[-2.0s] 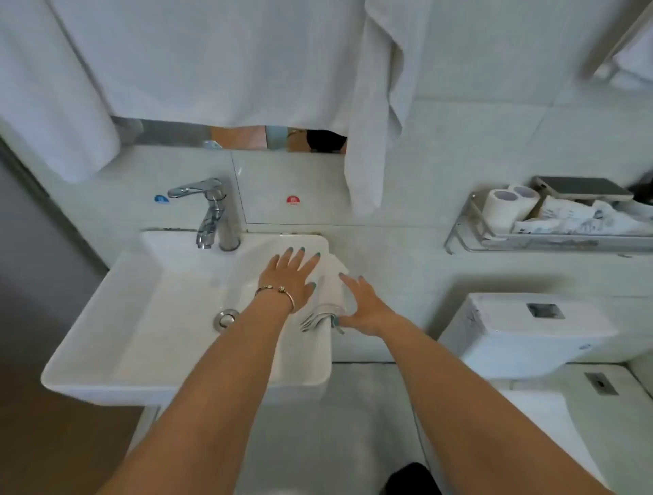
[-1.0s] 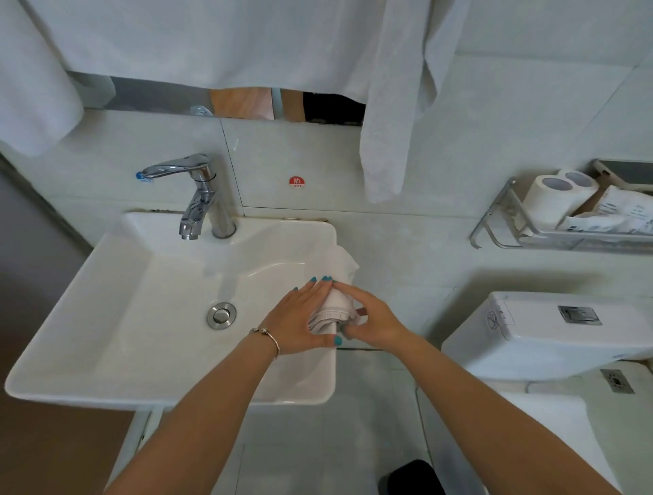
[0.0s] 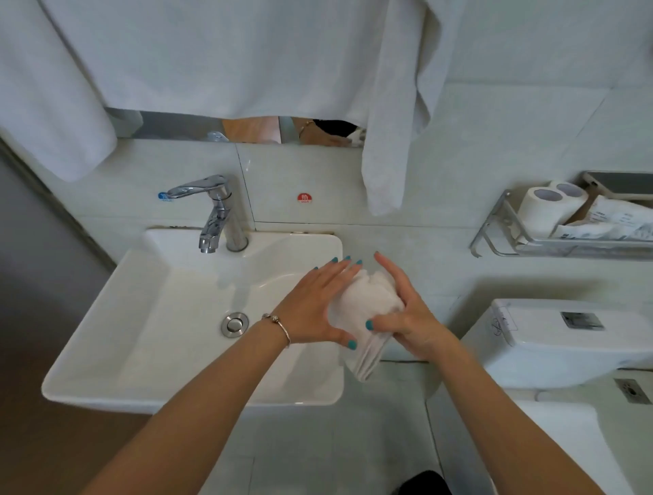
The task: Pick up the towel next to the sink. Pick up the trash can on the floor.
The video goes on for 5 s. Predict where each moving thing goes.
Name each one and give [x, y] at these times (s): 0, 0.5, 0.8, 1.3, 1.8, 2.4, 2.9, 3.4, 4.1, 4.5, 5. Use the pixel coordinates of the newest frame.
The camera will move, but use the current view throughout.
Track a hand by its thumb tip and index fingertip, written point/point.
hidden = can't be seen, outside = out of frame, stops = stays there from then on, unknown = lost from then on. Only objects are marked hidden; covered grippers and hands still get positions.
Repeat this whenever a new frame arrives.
small white towel: [365, 311] [508, 376] [559, 403] [597, 446] outside outside outside outside outside outside outside
left hand: [360, 343]/[358, 260] [516, 387]/[487, 322] [576, 406]/[544, 352] [627, 452]/[613, 392] outside/[626, 463] outside outside outside outside outside outside
right hand: [368, 328]/[372, 256] [539, 384]/[517, 268] [600, 401]/[627, 336] [599, 467]/outside outside outside outside outside outside outside outside

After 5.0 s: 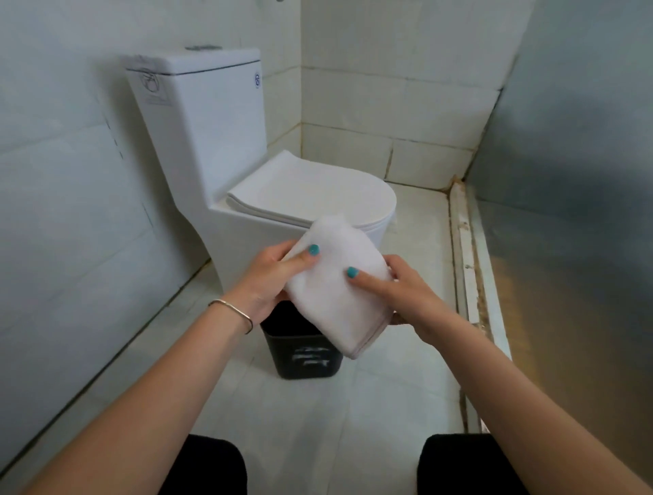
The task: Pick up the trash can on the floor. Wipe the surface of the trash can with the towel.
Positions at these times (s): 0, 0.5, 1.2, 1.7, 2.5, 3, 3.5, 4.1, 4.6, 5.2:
small white towel: [339, 284] [338, 314] [365, 312] [401, 306] [427, 296] [452, 301] [438, 305] [413, 295] [405, 282] [418, 277]
black plastic trash can: [301, 342] [301, 342] [301, 342] [301, 342] [303, 330] [330, 337] [326, 323] [328, 302] [324, 289] [332, 296]
left hand: [320, 254]/[327, 251] [331, 281]/[333, 260] [329, 305]/[319, 236] [317, 351]/[327, 317] [284, 280]/[303, 249] [299, 325]/[281, 259] [310, 326]/[298, 256] [328, 318]/[308, 238] [341, 303]/[322, 224] [342, 309]/[321, 228]
right hand: [345, 275]/[363, 262] [341, 331]/[363, 235] [360, 324]/[363, 248] [395, 309]/[408, 250] [408, 296]/[437, 224] [440, 314]/[467, 226] [413, 306]/[454, 231] [401, 261]/[419, 247] [401, 245]/[403, 240] [416, 237]/[417, 235]

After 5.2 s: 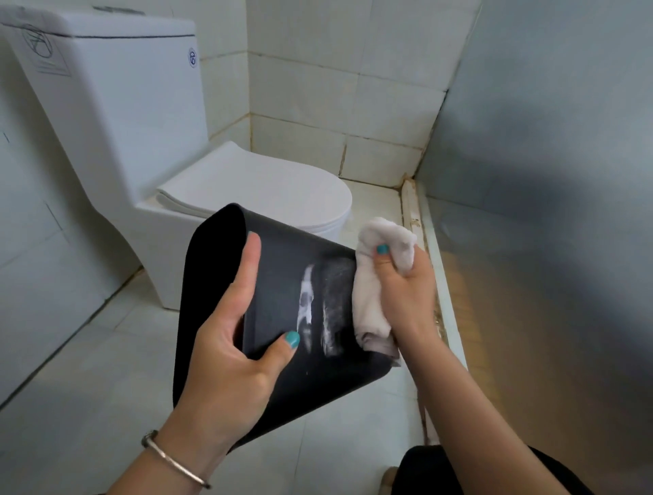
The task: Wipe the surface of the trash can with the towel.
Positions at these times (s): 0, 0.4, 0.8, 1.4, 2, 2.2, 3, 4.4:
small white towel: [380, 286] [365, 283] [333, 296] [320, 296] [322, 300] [312, 301] [317, 290] [320, 334]
black plastic trash can: [281, 322] [269, 314] [252, 314] [243, 327] [242, 336] [243, 331] [233, 326] [273, 364]
left hand: [294, 333]/[263, 237] [297, 333]/[271, 233] [285, 328]/[253, 234] [278, 327]/[246, 234] [270, 333]/[235, 239] [274, 329]/[240, 234] [276, 315]/[224, 229] [253, 302]/[288, 302]
right hand: [377, 241]/[378, 238] [362, 241]/[366, 235] [325, 259]/[335, 242] [323, 271]/[355, 205] [299, 303]/[331, 228] [290, 299]/[310, 233] [312, 269]/[322, 214] [310, 322]/[308, 265]

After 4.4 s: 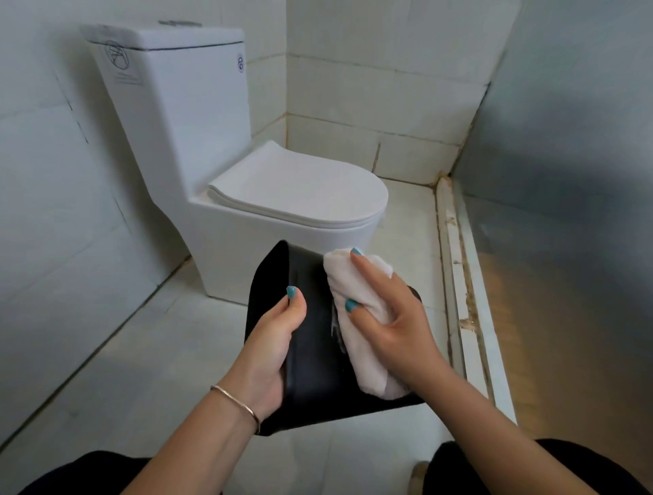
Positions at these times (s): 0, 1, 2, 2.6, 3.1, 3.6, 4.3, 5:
small white towel: [363, 318] [331, 302] [339, 297] [328, 302] [370, 288] [345, 291] [367, 282] [361, 290]
black plastic trash can: [321, 342] [305, 317] [297, 311] [291, 314] [291, 331] [293, 341] [293, 340] [280, 326]
left hand: [304, 285]/[333, 288] [291, 265]/[275, 217] [271, 254]/[251, 210] [277, 255]/[254, 209] [293, 269]/[275, 219] [286, 270]/[268, 223] [292, 280]/[277, 228] [296, 273]/[266, 217]
right hand: [354, 307]/[354, 253] [330, 295]/[329, 239] [341, 292]/[336, 237] [327, 294]/[327, 235] [369, 261]/[380, 218] [347, 274]/[343, 221] [366, 260]/[368, 216] [358, 273]/[372, 225]

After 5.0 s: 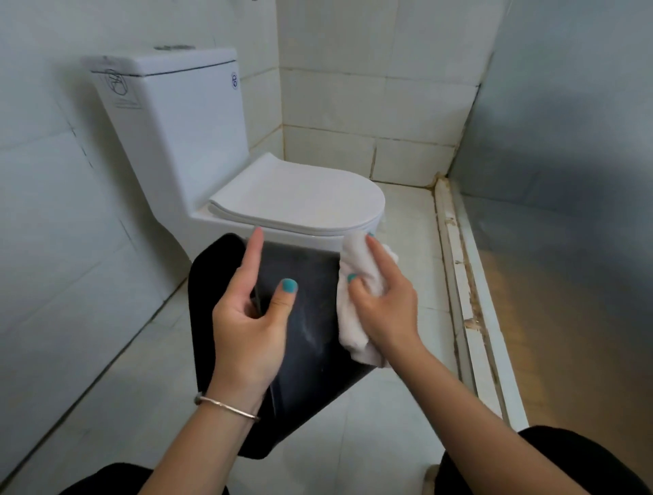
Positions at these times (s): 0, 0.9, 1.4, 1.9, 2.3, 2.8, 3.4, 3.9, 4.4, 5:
small white towel: [359, 296] [355, 335] [374, 403] [372, 449] [369, 427] [361, 318] [359, 294] [354, 304] [348, 300] [374, 291]
black plastic trash can: [281, 335] [279, 348] [320, 414] [319, 446] [319, 431] [302, 325] [314, 297] [309, 291] [303, 302] [303, 330]
left hand: [294, 283]/[262, 230] [262, 299]/[223, 245] [307, 373]/[286, 330] [312, 411]/[305, 363] [310, 394]/[317, 354] [296, 271]/[299, 237] [303, 247]/[299, 207] [295, 251]/[291, 214] [301, 256]/[299, 213] [314, 278]/[317, 236]
right hand: [356, 279]/[366, 232] [346, 319]/[344, 271] [367, 383]/[364, 344] [364, 427]/[363, 390] [361, 407]/[361, 371] [355, 301]/[354, 249] [355, 288]/[359, 235] [354, 296]/[351, 250] [343, 287]/[346, 238] [374, 272]/[379, 235]

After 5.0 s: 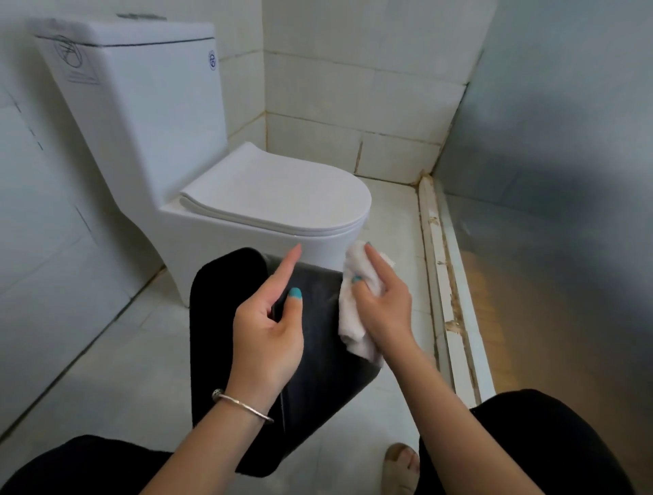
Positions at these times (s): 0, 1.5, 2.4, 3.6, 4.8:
small white towel: [359, 301] [313, 258] [318, 276] [325, 335] [319, 324]
black plastic trash can: [281, 352] [258, 336] [250, 332] [253, 383] [240, 344]
left hand: [295, 291]/[300, 246] [272, 279]/[271, 226] [267, 272]/[255, 223] [288, 316]/[260, 254] [274, 288]/[261, 233]
right hand: [360, 281]/[366, 241] [318, 245]/[320, 198] [318, 251]/[355, 246] [306, 328]/[341, 290] [307, 313]/[342, 265]

